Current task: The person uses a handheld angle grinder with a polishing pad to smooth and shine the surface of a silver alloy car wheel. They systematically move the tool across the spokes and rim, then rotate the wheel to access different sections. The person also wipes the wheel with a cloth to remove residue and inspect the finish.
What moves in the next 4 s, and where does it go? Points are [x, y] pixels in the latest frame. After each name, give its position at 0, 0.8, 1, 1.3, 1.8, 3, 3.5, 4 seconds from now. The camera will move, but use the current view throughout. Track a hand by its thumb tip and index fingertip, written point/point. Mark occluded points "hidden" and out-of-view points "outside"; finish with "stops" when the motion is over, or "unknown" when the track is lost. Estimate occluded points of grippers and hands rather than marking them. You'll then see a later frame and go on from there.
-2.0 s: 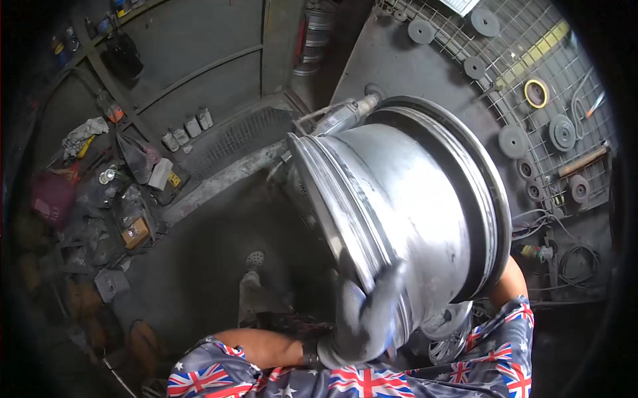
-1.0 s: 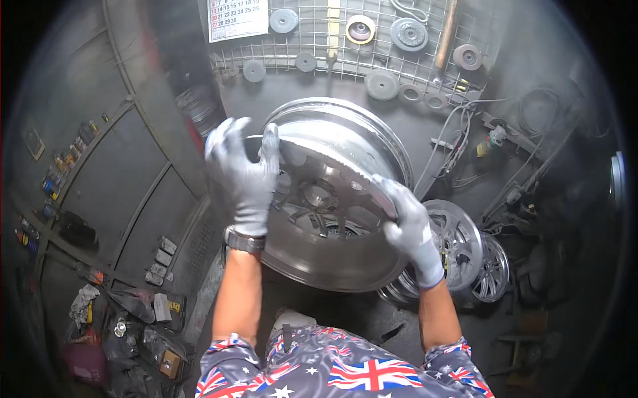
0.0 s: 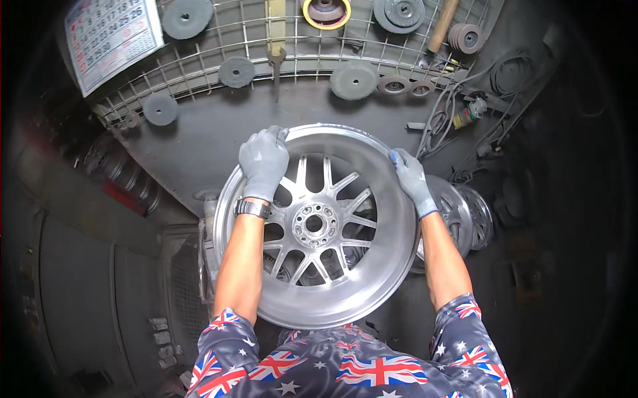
silver multi-spoke alloy wheel: [315, 225] [326, 220] [330, 219] [333, 224] [327, 222] [370, 189] [351, 194] [351, 196]
left hand: [283, 132]/[277, 135] [304, 145]/[291, 139] [309, 144]/[295, 136] [312, 148]/[298, 137] [279, 155]/[264, 151] [398, 182]/[396, 174] [313, 132]/[305, 135] [317, 135]/[306, 132]
right hand: [393, 153]/[392, 152] [384, 271]/[393, 270] [379, 275]/[389, 276] [380, 275]/[390, 275] [379, 274]/[392, 274] [413, 245]/[408, 239] [435, 245]/[438, 239] [438, 242]/[438, 245]

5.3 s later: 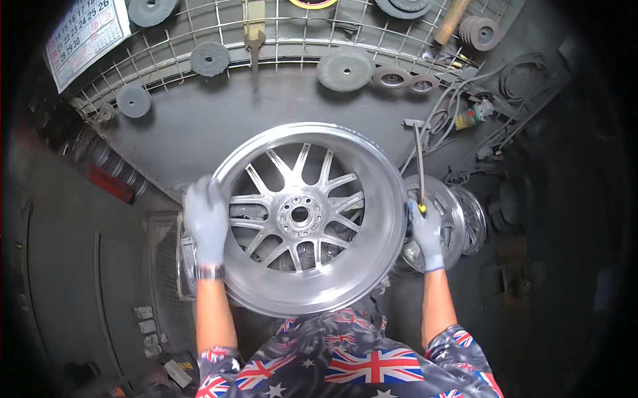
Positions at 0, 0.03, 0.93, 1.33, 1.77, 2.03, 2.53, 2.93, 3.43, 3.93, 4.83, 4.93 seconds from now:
silver multi-spoke alloy wheel: [304, 218] [304, 218] [300, 218] [305, 217] [297, 214] [295, 214] [296, 218] [299, 217] [323, 205] [301, 217] stops
metal file with yellow-black handle: [421, 181] [421, 179] [425, 242] [435, 255] [422, 222] [420, 223] [427, 230] stops
green and white angle grinder: [475, 113] [475, 113] [475, 113] [475, 113] [475, 113] [475, 113] [475, 113] [477, 117] [510, 159] [458, 277] [448, 310] [435, 302]
left hand: [223, 177]/[216, 170] [214, 193]/[208, 187] [200, 202]/[202, 197] [362, 149]/[358, 136] [398, 241]/[397, 236] [402, 243]/[401, 236] [401, 242]/[399, 235] [409, 237]/[407, 231] [448, 238]/[443, 202] [243, 167]/[229, 154] [213, 220]/[203, 214] [209, 222]/[197, 216]
right hand: [413, 203]/[417, 198] [413, 200]/[417, 194] [414, 255]/[411, 256] [425, 267]/[428, 267] [422, 237]/[424, 234] [418, 240]/[420, 235] [445, 156]/[456, 151] [467, 113]/[472, 109] [520, 162]/[505, 149] [479, 273]/[459, 262] [471, 313]/[455, 292] [457, 302]/[441, 282]

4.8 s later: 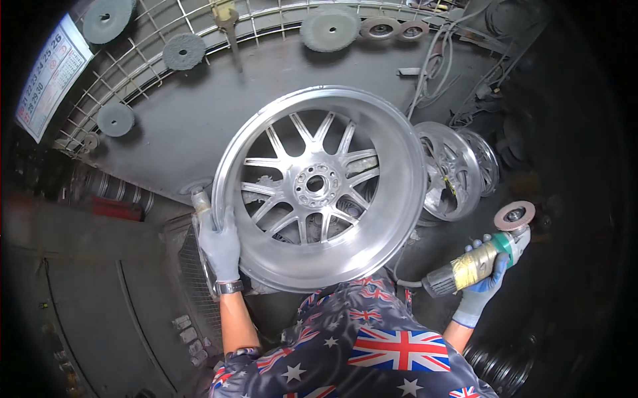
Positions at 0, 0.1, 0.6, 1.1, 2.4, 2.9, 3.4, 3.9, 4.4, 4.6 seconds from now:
green and white angle grinder: [485, 257] [472, 250] [435, 205] [406, 191] [321, 144] [312, 142] [304, 148] [309, 142] [307, 144] [300, 150]
left hand: [231, 212]/[219, 209] [227, 215]/[213, 213] [428, 265]/[413, 225] [378, 240]/[366, 218] [346, 164]/[339, 142] [339, 163]/[333, 142] [332, 163]/[326, 143] [337, 158]/[332, 138] [335, 160]/[331, 142] [326, 166]/[321, 147]
right hand: [507, 256]/[488, 236] [491, 247]/[473, 229] [452, 200]/[433, 183] [398, 232]/[394, 203] [340, 189]/[348, 147] [336, 188]/[341, 146] [335, 189]/[338, 148] [338, 185]/[344, 146] [335, 186]/[339, 146] [327, 194]/[333, 146]

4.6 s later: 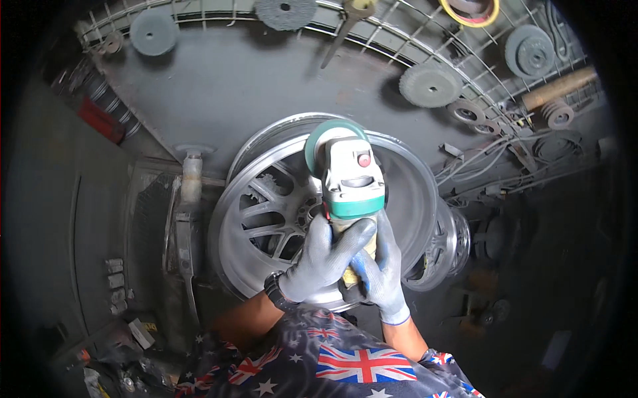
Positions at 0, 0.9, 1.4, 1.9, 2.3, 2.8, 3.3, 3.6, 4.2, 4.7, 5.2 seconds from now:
green and white angle grinder: [354, 202] [388, 203] [382, 206] [361, 198] [359, 197] [362, 193] [396, 199] [404, 197] [402, 196] [390, 192] [397, 192]
left hand: [368, 229]/[369, 203] [397, 225]/[394, 201] [392, 228]/[386, 208] [369, 226]/[366, 198] [364, 220]/[359, 195] [368, 214]/[363, 196] [405, 219]/[404, 205] [416, 218]/[416, 200] [414, 219]/[414, 198] [404, 216]/[404, 195] [408, 213]/[410, 189]
right hand: [352, 252]/[374, 204] [369, 248]/[392, 210] [373, 250]/[390, 209] [361, 251]/[386, 208] [363, 250]/[388, 206] [358, 248]/[385, 204] [379, 242]/[398, 208] [394, 238]/[406, 205] [390, 239]/[405, 205] [382, 238]/[399, 202] [387, 237]/[401, 202]

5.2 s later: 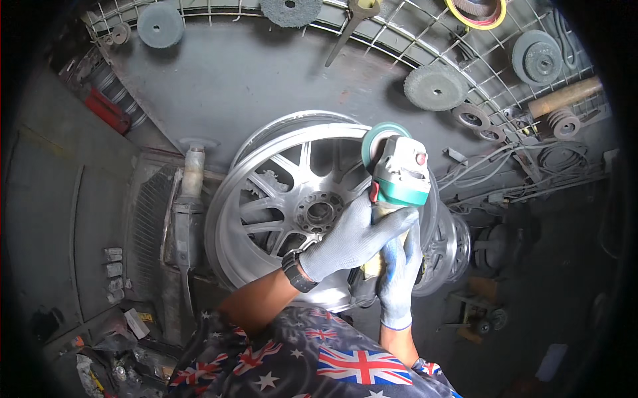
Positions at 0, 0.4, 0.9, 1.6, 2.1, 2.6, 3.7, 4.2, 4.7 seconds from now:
green and white angle grinder: [398, 194] [382, 191] [380, 192] [374, 192] [365, 192] [373, 192] [400, 200] [399, 199] [393, 198]
left hand: [407, 216]/[410, 192] [395, 217]/[396, 195] [389, 217]/[392, 197] [382, 219]/[385, 196] [375, 219]/[378, 196] [380, 220]/[384, 194] [408, 221]/[408, 203] [406, 223]/[406, 204] [399, 221]/[397, 202]
right hand: [385, 239]/[401, 204] [372, 239]/[393, 201] [368, 240]/[389, 201] [361, 241]/[384, 201] [355, 241]/[381, 200] [361, 241]/[386, 201] [382, 243]/[407, 209] [378, 243]/[402, 209] [372, 242]/[399, 207]

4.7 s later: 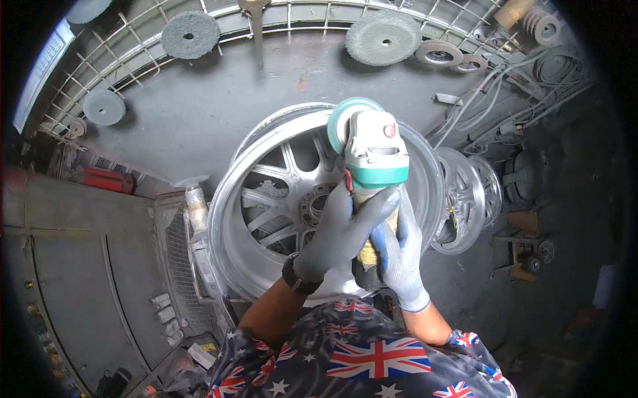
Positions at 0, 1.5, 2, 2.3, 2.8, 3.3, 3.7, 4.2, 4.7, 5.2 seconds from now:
green and white angle grinder: [377, 175] [340, 176] [357, 172] [389, 171] [325, 183] [338, 182] [333, 185] [330, 184] [326, 182] [337, 180]
left hand: [387, 200]/[383, 178] [349, 199]/[351, 180] [367, 195]/[368, 177] [403, 189]/[404, 166] [345, 206]/[339, 180] [352, 208]/[345, 179] [344, 213]/[337, 185] [340, 211]/[337, 186] [339, 209]/[337, 184] [345, 206]/[343, 185]
right hand: [368, 228]/[390, 181] [341, 233]/[362, 176] [356, 227]/[377, 173] [382, 218]/[405, 175] [343, 237]/[363, 175] [349, 238]/[370, 183] [341, 244]/[360, 187] stops

